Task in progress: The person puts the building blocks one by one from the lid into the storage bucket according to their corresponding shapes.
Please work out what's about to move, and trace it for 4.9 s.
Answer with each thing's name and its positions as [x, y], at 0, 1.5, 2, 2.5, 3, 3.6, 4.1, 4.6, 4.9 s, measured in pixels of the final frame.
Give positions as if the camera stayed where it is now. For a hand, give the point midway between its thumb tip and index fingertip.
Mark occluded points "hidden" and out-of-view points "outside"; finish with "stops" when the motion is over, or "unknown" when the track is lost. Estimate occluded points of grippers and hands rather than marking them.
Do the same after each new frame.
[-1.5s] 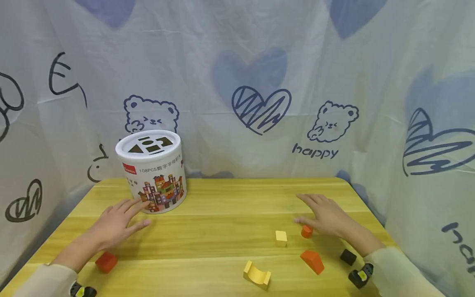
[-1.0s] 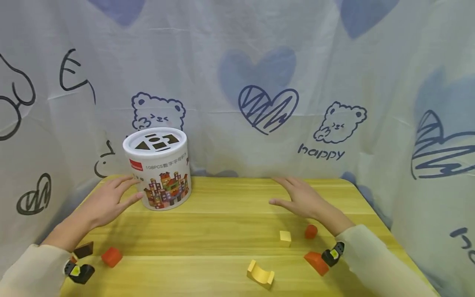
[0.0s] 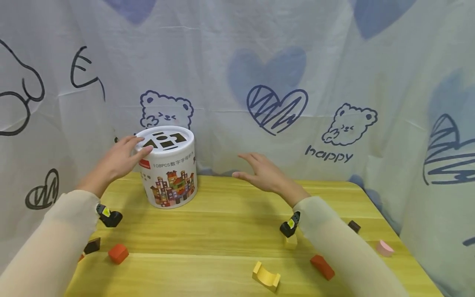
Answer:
white shape-sorter bucket: [168, 167] [175, 178] [182, 183] [201, 188] [223, 191] [246, 196] [252, 202] stops
left hand: [150, 143] [156, 157] [163, 157] [180, 161] [202, 163] [225, 168] [230, 169] [230, 170] unknown
right hand: [233, 163] [193, 153] [203, 159] [222, 166] [244, 171] [269, 180] [280, 187] [293, 200] [290, 215]

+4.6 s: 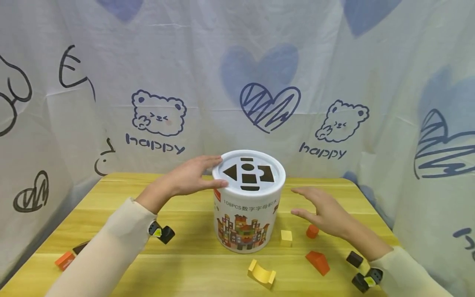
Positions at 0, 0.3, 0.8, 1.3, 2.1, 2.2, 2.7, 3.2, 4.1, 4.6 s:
yellow cube block: [286, 238] [286, 238] [286, 238] [286, 238] [294, 219] [294, 216] [295, 204] [279, 184] [249, 173] [249, 175]
right hand: [287, 198] [285, 212] [279, 228] [280, 232] [286, 214] [287, 211] [288, 199] [273, 182] [246, 170] [245, 176]

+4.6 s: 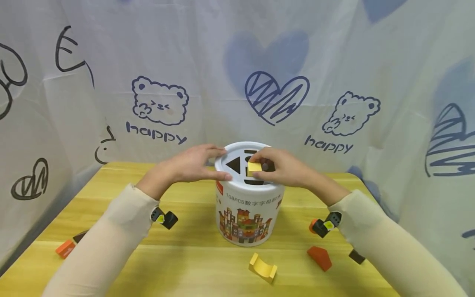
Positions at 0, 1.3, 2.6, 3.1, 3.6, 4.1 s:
yellow arch block: [263, 268] [263, 268] [263, 268] [264, 268] [265, 268] [269, 259]
right hand: [249, 169] [287, 200] [262, 258] [261, 258] [262, 258] [262, 247]

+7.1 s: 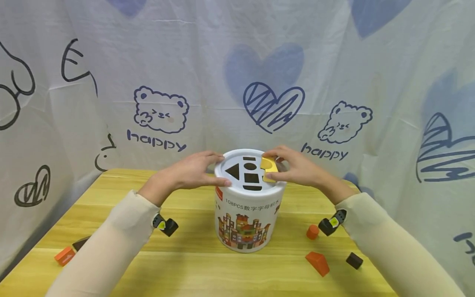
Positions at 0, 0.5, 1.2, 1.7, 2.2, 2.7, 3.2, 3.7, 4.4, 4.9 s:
orange cylinder block: [312, 232] [312, 232] [312, 232] [312, 232] [312, 232] [312, 232] [312, 232] [312, 232] [313, 231] [313, 222]
right hand: [261, 166] [261, 170] [262, 170] [274, 169] [290, 181] [300, 204] [307, 213] [305, 221] [304, 226] [303, 216]

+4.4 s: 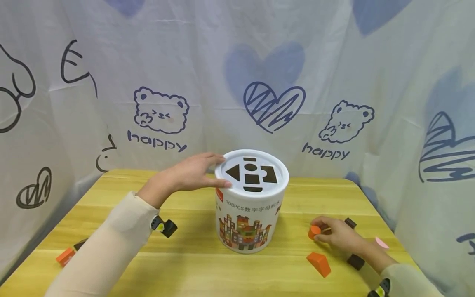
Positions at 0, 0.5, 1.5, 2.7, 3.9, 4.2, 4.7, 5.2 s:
orange cylinder block: [314, 232] [314, 223] [299, 174] [254, 159] hidden hidden hidden hidden
right hand: [305, 227] [304, 216] [292, 173] [248, 158] [246, 165] [249, 162] [272, 164] [297, 174]

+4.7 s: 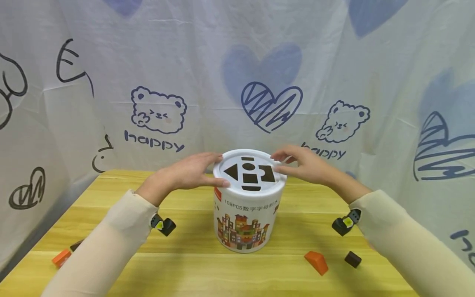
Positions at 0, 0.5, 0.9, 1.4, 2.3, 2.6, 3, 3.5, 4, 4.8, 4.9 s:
small dark brown block: [346, 223] [346, 223] [346, 223] [346, 223] [346, 223] [346, 222] [341, 222] [330, 208] [319, 188] [284, 157] [278, 154]
right hand: [270, 163] [294, 174] [313, 183] [324, 201] [336, 215] [336, 218] [332, 217] [321, 201] [311, 183] [278, 153] [273, 150]

